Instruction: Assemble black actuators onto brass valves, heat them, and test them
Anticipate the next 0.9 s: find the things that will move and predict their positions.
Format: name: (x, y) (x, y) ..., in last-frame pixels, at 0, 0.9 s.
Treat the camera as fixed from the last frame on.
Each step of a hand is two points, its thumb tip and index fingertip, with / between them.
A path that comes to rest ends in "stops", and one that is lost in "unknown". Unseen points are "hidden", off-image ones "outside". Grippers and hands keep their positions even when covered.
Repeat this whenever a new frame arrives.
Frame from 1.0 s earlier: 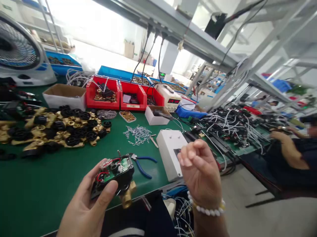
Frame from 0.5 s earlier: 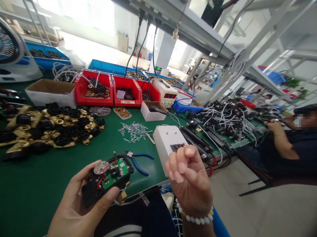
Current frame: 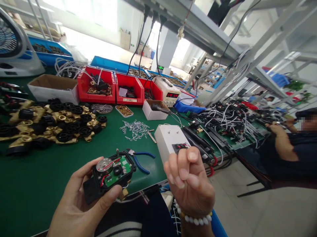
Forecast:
right hand: (187, 176)/(194, 162) (173, 176)/(175, 163)

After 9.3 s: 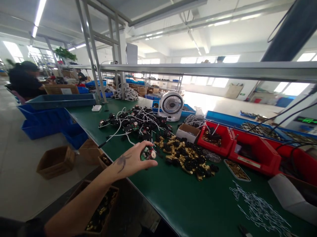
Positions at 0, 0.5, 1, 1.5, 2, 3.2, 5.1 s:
black actuator with white cable: (148, 154) (208, 181) (183, 185) (195, 194) (195, 194) (195, 194) outside
left hand: (157, 163)/(153, 148) (178, 168)/(196, 161) (184, 188)/(173, 171) outside outside outside outside

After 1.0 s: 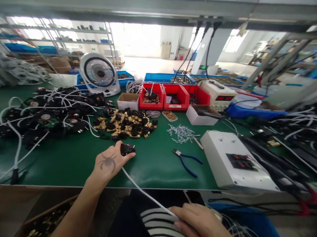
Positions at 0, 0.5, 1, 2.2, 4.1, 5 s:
black actuator with white cable: (127, 149) (133, 152) (133, 152) (133, 152) (171, 174) (156, 164)
white test cable with black connector: hidden outside (313, 183) (264, 190) hidden hidden
left hand: (132, 151)/(120, 144) (190, 198)/(198, 197) (190, 192)/(193, 187) (186, 185)/(183, 190) (182, 199)/(168, 158) (138, 137)/(136, 128)

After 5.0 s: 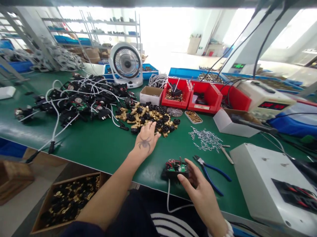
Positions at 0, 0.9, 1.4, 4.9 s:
brass valve with black collar: (150, 128) (211, 199) (217, 206) hidden
left hand: (158, 134)/(156, 125) (207, 201)/(203, 181) (179, 176)/(177, 157) unknown
right hand: (179, 171)/(183, 159) (230, 190)/(199, 184) (224, 222)/(209, 187) unknown

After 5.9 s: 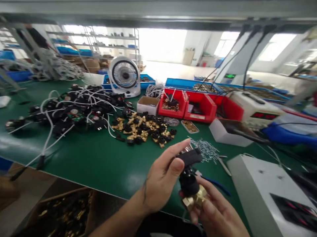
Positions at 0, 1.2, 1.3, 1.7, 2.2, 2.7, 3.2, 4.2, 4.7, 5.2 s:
black actuator with white cable: (188, 158) (201, 172) (199, 170) (209, 187) (197, 182) (203, 187) (214, 199) (183, 178) (188, 181) (191, 184)
brass valve with black collar: (193, 195) (205, 201) (204, 199) (217, 223) (208, 214) (217, 228) outside (189, 197) (197, 209) (201, 217)
small metal retaining clip: hidden hidden hidden hidden hidden hidden hidden (193, 150) (206, 192) (195, 196)
left hand: (182, 158)/(188, 141) (213, 221)/(193, 156) (202, 207)/(191, 158) (210, 230)/(199, 174) (205, 221)/(194, 175) (213, 234)/(192, 176) outside/(203, 188) (187, 203)/(179, 171) (195, 214)/(185, 172) (199, 220)/(188, 176)
right hand: (207, 198)/(189, 182) (218, 201)/(202, 183) (217, 197)/(199, 181) (250, 191)/(214, 168) unknown

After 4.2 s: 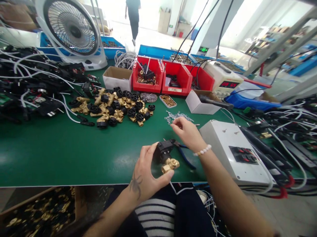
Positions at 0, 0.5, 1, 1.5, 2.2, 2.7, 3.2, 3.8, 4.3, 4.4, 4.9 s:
black actuator with white cable: (164, 149) (168, 151) (171, 154) (165, 158) (161, 151) stops
brass valve with black collar: (170, 165) (177, 174) (180, 180) (170, 176) (166, 166) stops
blue-handled cutting pliers: (184, 154) (184, 154) (184, 154) (184, 154) (206, 137) (271, 131) (184, 156) (264, 147) (247, 138) (244, 136) (223, 147)
small metal retaining clip: (172, 122) (185, 157) (174, 164) (166, 166) (164, 159) stops
left hand: (169, 170)/(159, 144) (175, 178)/(164, 144) (179, 182)/(167, 146) (170, 178)/(164, 149) (166, 170)/(160, 144) stops
right hand: (172, 126)/(170, 127) (188, 150)/(182, 145) (180, 157)/(178, 163) (173, 159)/(172, 157) (213, 143)/(197, 148) (225, 136)/(222, 130) (195, 151)/(191, 146) (209, 143)/(211, 138) unknown

